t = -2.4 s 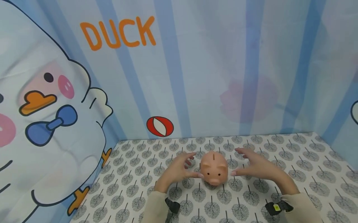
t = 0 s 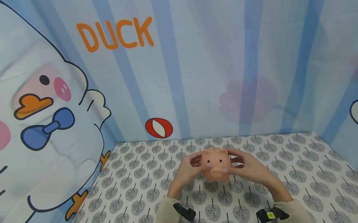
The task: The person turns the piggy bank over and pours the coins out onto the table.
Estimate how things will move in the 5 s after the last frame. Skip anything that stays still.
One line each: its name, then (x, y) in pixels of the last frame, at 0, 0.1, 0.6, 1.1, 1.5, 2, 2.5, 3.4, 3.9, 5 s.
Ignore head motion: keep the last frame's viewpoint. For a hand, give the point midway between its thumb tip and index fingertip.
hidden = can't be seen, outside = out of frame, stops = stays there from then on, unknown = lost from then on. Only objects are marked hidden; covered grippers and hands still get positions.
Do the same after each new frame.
black round stopper: hidden hidden hidden hidden (220, 182) (217, 179) (217, 176) (221, 168) (219, 165) (221, 161)

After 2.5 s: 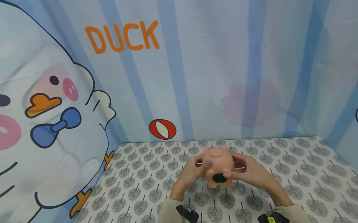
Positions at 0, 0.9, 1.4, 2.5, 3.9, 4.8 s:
pink piggy bank: (218, 167) (222, 163) (220, 163) (222, 165) (222, 169) (227, 167)
black round stopper: (219, 178) (223, 169) (221, 167) (223, 163) (221, 160) (227, 160)
left hand: (210, 154) (212, 154) (211, 153) (210, 153) (214, 158) (220, 155)
right hand: (219, 158) (224, 156) (224, 155) (225, 153) (220, 161) (224, 160)

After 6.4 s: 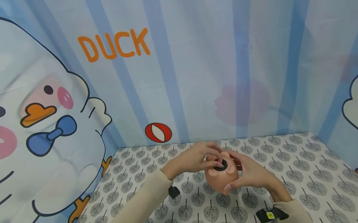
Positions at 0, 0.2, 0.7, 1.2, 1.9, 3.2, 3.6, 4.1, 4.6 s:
black round stopper: (220, 165) (221, 164) (221, 164) (221, 166) (221, 168) (192, 148) (182, 151) (170, 155) (163, 163)
left hand: (216, 161) (216, 160) (218, 161) (217, 162) (216, 160) (191, 145) (182, 149) (170, 154) (164, 160)

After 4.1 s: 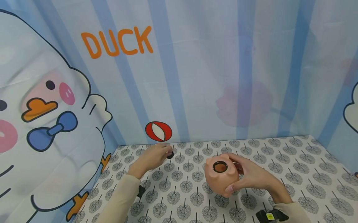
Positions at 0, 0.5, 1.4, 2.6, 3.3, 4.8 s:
pink piggy bank: (222, 175) (222, 175) (222, 175) (211, 168) (209, 167) (214, 171)
black round stopper: (170, 154) (162, 162) (159, 168) hidden (158, 168) (158, 168)
left hand: (170, 153) (163, 159) (162, 164) (186, 155) (200, 157) (205, 164)
right hand: (219, 165) (220, 164) (220, 164) (209, 161) (207, 159) (216, 166)

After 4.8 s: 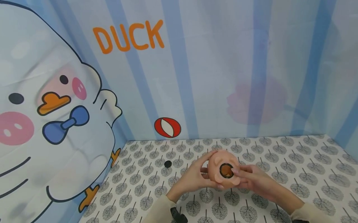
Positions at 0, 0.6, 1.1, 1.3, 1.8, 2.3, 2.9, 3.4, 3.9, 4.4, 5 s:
left hand: (216, 162) (211, 155) (216, 160) (217, 160) (217, 159) (219, 162) (214, 158) (216, 161) stops

